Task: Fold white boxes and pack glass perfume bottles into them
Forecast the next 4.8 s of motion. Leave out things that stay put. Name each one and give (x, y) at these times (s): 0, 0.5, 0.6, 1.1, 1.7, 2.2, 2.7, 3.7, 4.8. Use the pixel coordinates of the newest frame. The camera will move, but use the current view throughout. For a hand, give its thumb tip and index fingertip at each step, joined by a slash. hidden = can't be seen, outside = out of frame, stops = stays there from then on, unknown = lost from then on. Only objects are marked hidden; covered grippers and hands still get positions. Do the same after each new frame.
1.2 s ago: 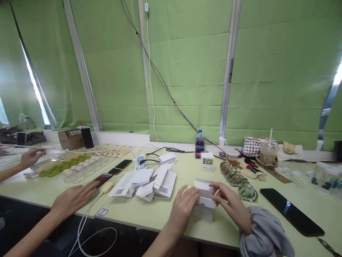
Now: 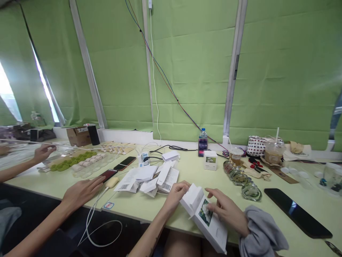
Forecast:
white cardboard perfume box: (206, 217) (205, 214) (205, 214) (206, 202) (201, 196) (203, 196) (204, 199) (203, 200) (201, 197)
left hand: (189, 185)/(190, 196) (189, 184)/(192, 194) (191, 185)/(193, 195) (200, 198)/(207, 192) (198, 196)/(201, 184) (198, 199)/(199, 180) (202, 206)/(206, 189) (198, 198)/(202, 184) (195, 195)/(190, 175)
right hand: (207, 201)/(205, 190) (217, 230)/(208, 194) (217, 236)/(206, 195) (213, 221)/(200, 196) (210, 196)/(207, 188) (211, 196)/(209, 188) (213, 194)/(208, 191) (211, 197)/(210, 201) (210, 195)/(204, 190)

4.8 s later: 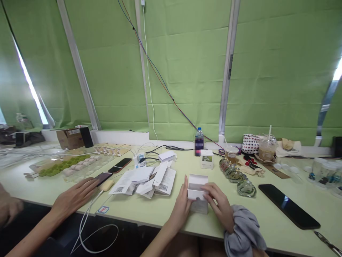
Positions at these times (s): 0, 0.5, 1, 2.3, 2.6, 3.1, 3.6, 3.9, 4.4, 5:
round glass perfume bottle: (246, 188) (245, 190) (235, 199) (224, 208) (224, 208) (223, 208) (224, 208) (224, 208) (224, 209) (227, 211)
shiny silver bottle cap: hidden hidden (244, 188) hidden (238, 198) (235, 200) (236, 201) (247, 194) (243, 193) (243, 193)
small silver spray nozzle: hidden hidden hidden hidden hidden hidden (236, 206) (238, 207) (238, 207) (234, 199)
left hand: (193, 194)/(187, 175) (197, 201)/(185, 177) (224, 222)/(226, 198) (221, 214)/(225, 198) (220, 212)/(224, 197) (221, 211)/(223, 197) (221, 212)/(223, 197) (221, 212)/(223, 196) (221, 212)/(223, 194) (223, 214)/(226, 195)
right hand: (207, 194)/(201, 189) (249, 186)/(252, 178) (238, 201)/(235, 194) (241, 191)/(241, 196) (238, 201)/(235, 200) (238, 202)/(231, 200) (239, 202)/(233, 201) (245, 196)/(240, 192) (240, 202)/(236, 200) (236, 201)/(233, 199)

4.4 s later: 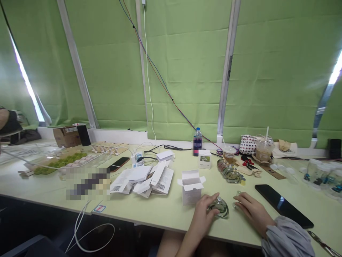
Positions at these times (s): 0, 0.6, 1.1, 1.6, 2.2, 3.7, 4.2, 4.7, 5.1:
shiny silver bottle cap: (238, 193) (238, 193) (238, 193) (238, 193) (238, 193) (238, 193) (238, 193) (234, 197) (225, 198)
small silver spray nozzle: (235, 206) (230, 199) (223, 201) (222, 202) (223, 202) (223, 201) (223, 201) (223, 200) hidden
left hand: (217, 211)/(220, 193) (219, 213)/(222, 194) (220, 215)/(226, 199) (221, 215)/(228, 204) (222, 215)/(227, 200) (220, 214)/(225, 198) (222, 215)/(224, 197) (218, 217)/(215, 186) (218, 217)/(210, 185)
right hand: (236, 202)/(233, 200) (233, 201)/(230, 199) (225, 201)/(224, 199) (225, 202)/(222, 200) (226, 202)/(222, 202) (227, 202)/(223, 196) (240, 198)/(236, 188) (236, 196)/(236, 191) (228, 199)/(225, 195)

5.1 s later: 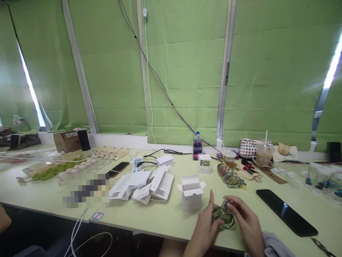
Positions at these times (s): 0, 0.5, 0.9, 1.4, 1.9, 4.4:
left hand: (219, 224)/(211, 190) (224, 223)/(223, 201) (224, 224)/(223, 201) (224, 223)/(222, 201) (223, 222)/(221, 199) (226, 248)/outside
right hand: (229, 205)/(226, 201) (227, 210)/(222, 204) (227, 211)/(223, 205) (227, 211)/(222, 206) (228, 212)/(222, 199) (250, 222)/(246, 215)

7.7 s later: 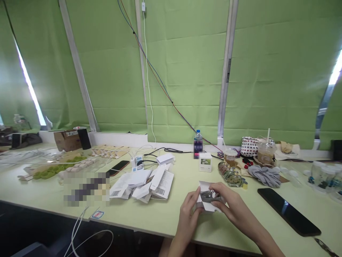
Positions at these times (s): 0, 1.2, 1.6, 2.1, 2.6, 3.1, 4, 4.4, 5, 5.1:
white cardboard perfume box: (208, 201) (205, 201) (202, 197) stops
round glass perfume bottle: (209, 196) (205, 199) (202, 191) stops
left hand: (198, 210)/(200, 187) (197, 210)/(198, 187) (197, 207)/(196, 185) (197, 206)/(195, 184) (197, 203)/(186, 182) (198, 202)/(191, 189) stops
right hand: (217, 200)/(210, 192) (212, 199)/(206, 204) (208, 203)/(200, 199) (209, 202)/(198, 194) (209, 198)/(199, 193) (209, 198)/(200, 194) (209, 199)/(199, 193) stops

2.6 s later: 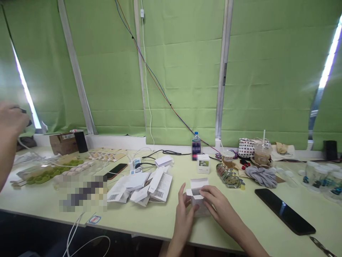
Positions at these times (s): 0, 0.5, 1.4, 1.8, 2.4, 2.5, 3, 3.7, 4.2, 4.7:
left hand: (196, 204)/(184, 184) (197, 204)/(190, 191) (197, 203)/(192, 190) (197, 204)/(191, 190) (196, 203)/(190, 190) (196, 204)/(190, 190) (195, 204)/(192, 190) (195, 204)/(195, 191) (196, 203)/(190, 185) (195, 204)/(196, 187)
right hand: (208, 199)/(198, 195) (207, 199)/(199, 196) (208, 200)/(198, 195) (207, 199)/(197, 193) (207, 199)/(197, 193) (207, 199)/(197, 193) (213, 192)/(211, 180) (211, 194)/(208, 188) stops

